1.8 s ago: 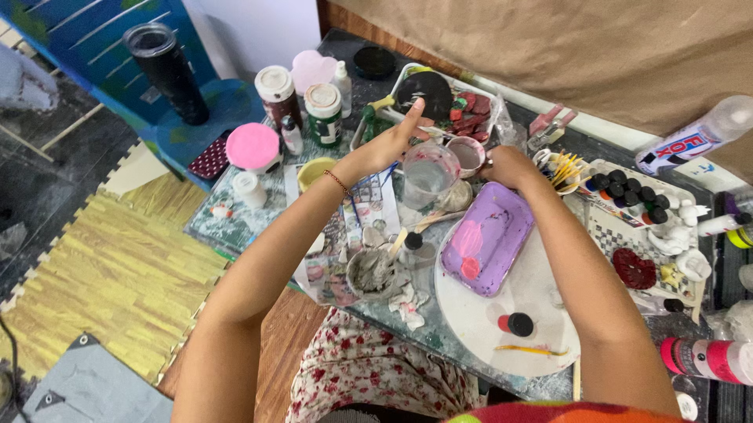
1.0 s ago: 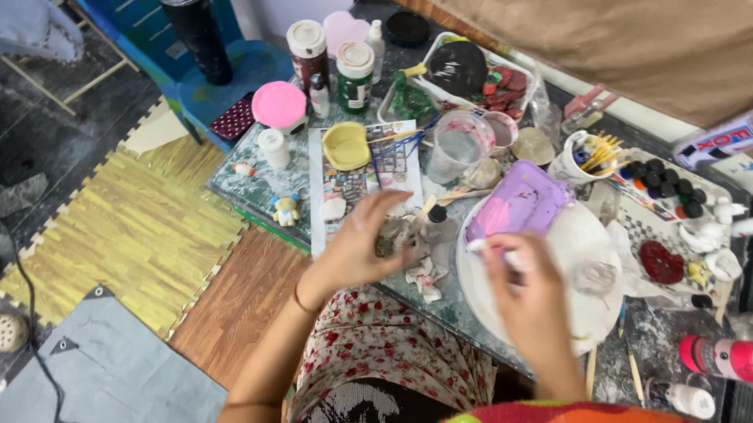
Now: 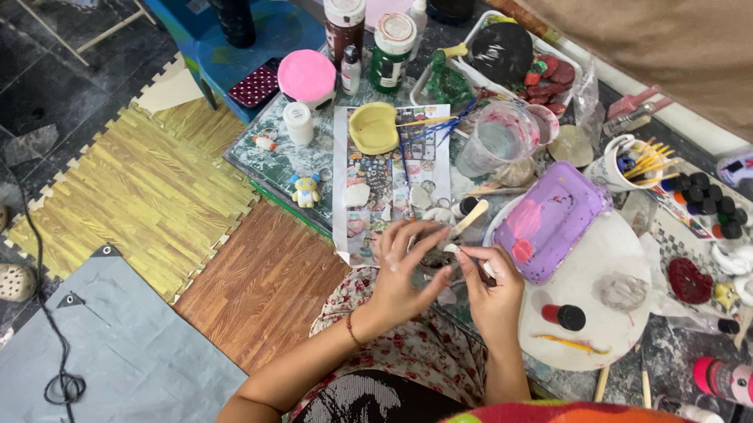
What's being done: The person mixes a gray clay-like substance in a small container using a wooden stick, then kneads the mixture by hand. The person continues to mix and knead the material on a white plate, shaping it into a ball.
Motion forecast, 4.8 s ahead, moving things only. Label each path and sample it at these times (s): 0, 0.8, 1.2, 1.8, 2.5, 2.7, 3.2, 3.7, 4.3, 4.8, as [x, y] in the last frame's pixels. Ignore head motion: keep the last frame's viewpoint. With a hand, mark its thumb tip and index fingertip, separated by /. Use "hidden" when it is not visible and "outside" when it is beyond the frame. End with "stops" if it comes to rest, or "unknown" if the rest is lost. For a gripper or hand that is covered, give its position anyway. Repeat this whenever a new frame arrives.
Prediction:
small white clay piece: [452, 248] [466, 261] [449, 259] [465, 245] [465, 249] [465, 251] [463, 255] [459, 248] hidden hidden
triangular white clay piece: [488, 270] [515, 279] [529, 283] stops
left hand: [448, 272]/[445, 230] [462, 268]/[467, 254] [443, 265]/[441, 260] [437, 252]/[445, 235] [442, 257]/[427, 260] [437, 258]/[425, 261] [448, 259]/[452, 235] [453, 246]/[442, 248] [432, 231]/[424, 238] [431, 230]/[422, 238]
right hand: [460, 255]/[463, 251] [499, 281]/[512, 266] [456, 257]/[451, 264] [467, 246]/[470, 247] [469, 251]/[471, 253] [468, 252]/[471, 254] [469, 259]/[470, 260] [461, 254]/[466, 258] [440, 247]/[455, 258] [446, 244]/[457, 253]

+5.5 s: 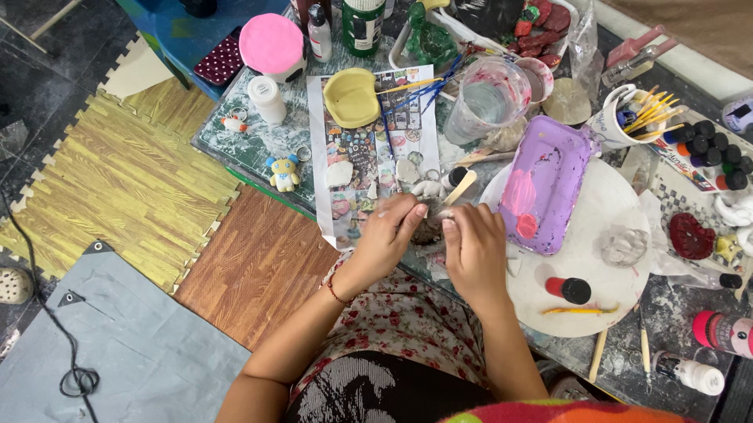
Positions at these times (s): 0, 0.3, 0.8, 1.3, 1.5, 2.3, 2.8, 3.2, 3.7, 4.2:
left hand: [423, 208]/[410, 218] [432, 214]/[430, 217] [425, 209]/[416, 214] [422, 209]/[415, 216] [421, 210]/[414, 216] [427, 217]/[419, 223] [440, 218]/[437, 225] [431, 213]/[426, 216] [429, 214]/[419, 218] [437, 221]/[435, 222]
right hand: [445, 219]/[445, 217] [439, 214]/[440, 218] [437, 220]/[446, 218] [432, 220]/[443, 233] [429, 220]/[442, 230] [423, 242]/[443, 221] [438, 222]/[442, 226] [446, 220]/[452, 217] [438, 221]/[444, 228] [434, 230]/[439, 219]

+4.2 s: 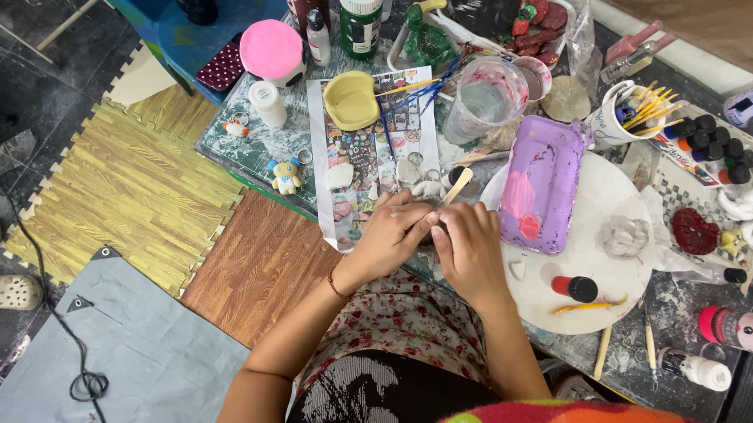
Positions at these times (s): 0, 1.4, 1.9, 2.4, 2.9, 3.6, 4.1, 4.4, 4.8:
small white clay piece: hidden [436, 220] [441, 224] [431, 240] [444, 225] [525, 275] [445, 235] [435, 222] [433, 231]
left hand: [436, 219]/[434, 220] [435, 265]/[417, 201] [432, 255]/[419, 192] [430, 255]/[419, 193] [436, 254]/[420, 193] [441, 265]/[415, 193] [379, 201]/[376, 187] [391, 208]/[396, 204] [417, 230]/[417, 228]
right hand: [433, 228]/[438, 217] [434, 220]/[447, 227] [431, 232]/[436, 224] [427, 253]/[430, 243] [433, 233]/[439, 224] [518, 288]/[528, 279] [440, 245]/[443, 236] [431, 234]/[434, 222] [429, 230]/[435, 233]

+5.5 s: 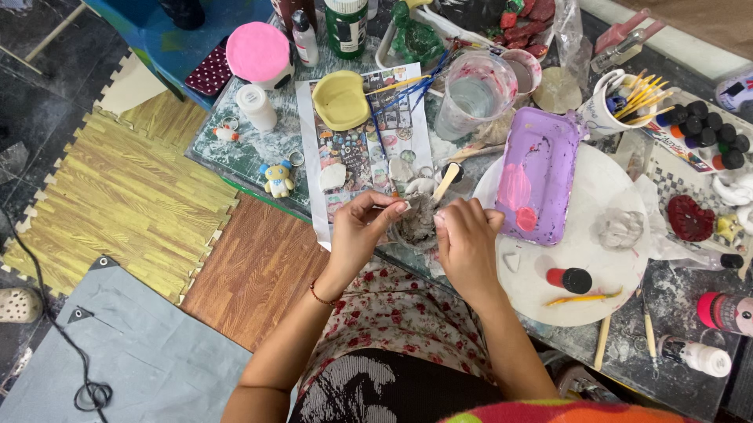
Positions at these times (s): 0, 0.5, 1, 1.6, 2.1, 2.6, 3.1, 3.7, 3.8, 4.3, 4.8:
left hand: [399, 207]/[397, 207] [391, 198]/[391, 195] [388, 195]/[389, 195] [389, 195]/[389, 195] [390, 198]/[391, 197] [391, 198]/[391, 198] [392, 199]/[393, 197] [392, 199]/[393, 197] [390, 198]/[391, 195] [422, 226]/[417, 218] [430, 222]/[425, 224]
right hand: [435, 218]/[442, 222] [424, 216]/[436, 224] [426, 220]/[432, 219] [426, 216]/[439, 225] [430, 222]/[439, 219] [422, 218]/[431, 223] [426, 223]/[433, 219] [430, 222]/[424, 208] [428, 224]/[426, 212] [423, 230]/[430, 224] [432, 223]/[439, 220]

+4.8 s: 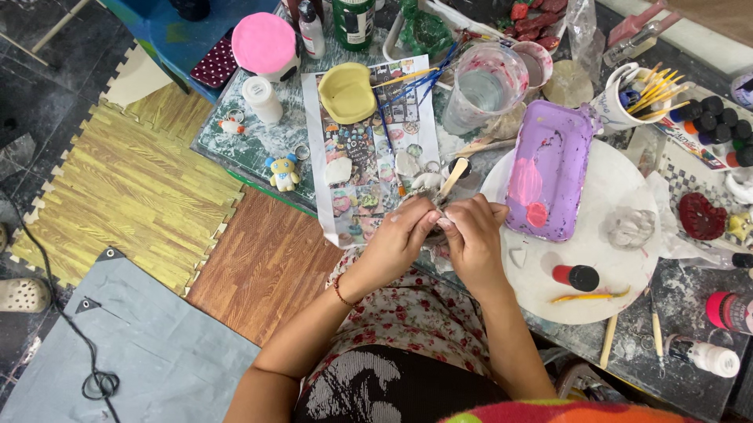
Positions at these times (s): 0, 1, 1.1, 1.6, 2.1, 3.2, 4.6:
small white clay piece: [442, 217] [432, 215] [427, 216] [434, 209] [431, 211] [443, 209] [428, 215]
left hand: [436, 216]/[431, 219] [412, 207]/[407, 203] [415, 214]/[410, 204] [417, 218]/[416, 205] [421, 219]/[420, 206] [428, 224]/[433, 204] [420, 221]/[421, 206]
right hand: [438, 218]/[446, 215] [427, 214]/[439, 222] [423, 218]/[434, 216] [429, 216]/[433, 207] [431, 212]/[434, 202] [436, 216]/[441, 213] [428, 218]/[439, 221]

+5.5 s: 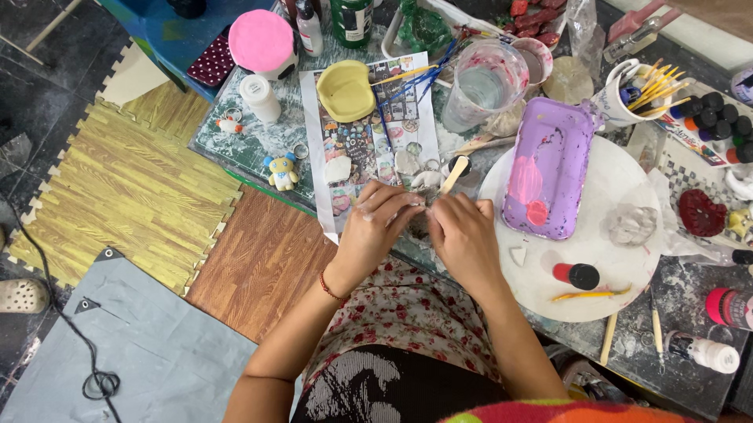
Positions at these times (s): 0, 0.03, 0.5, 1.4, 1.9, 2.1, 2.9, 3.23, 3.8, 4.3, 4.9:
small white clay piece: [422, 207] [422, 207] [417, 205] [417, 205] [418, 206] [418, 205] [420, 205] [438, 206] [440, 209] [427, 210] [433, 208]
right hand: [428, 213]/[438, 218] [427, 213]/[438, 219] [422, 214]/[435, 217] [420, 214]/[437, 226] [425, 216]/[435, 219] [426, 214]/[436, 219] [423, 219]/[428, 195] [432, 211]/[433, 200] [430, 213]/[433, 210] [426, 209]/[441, 221] [427, 216]/[434, 212]

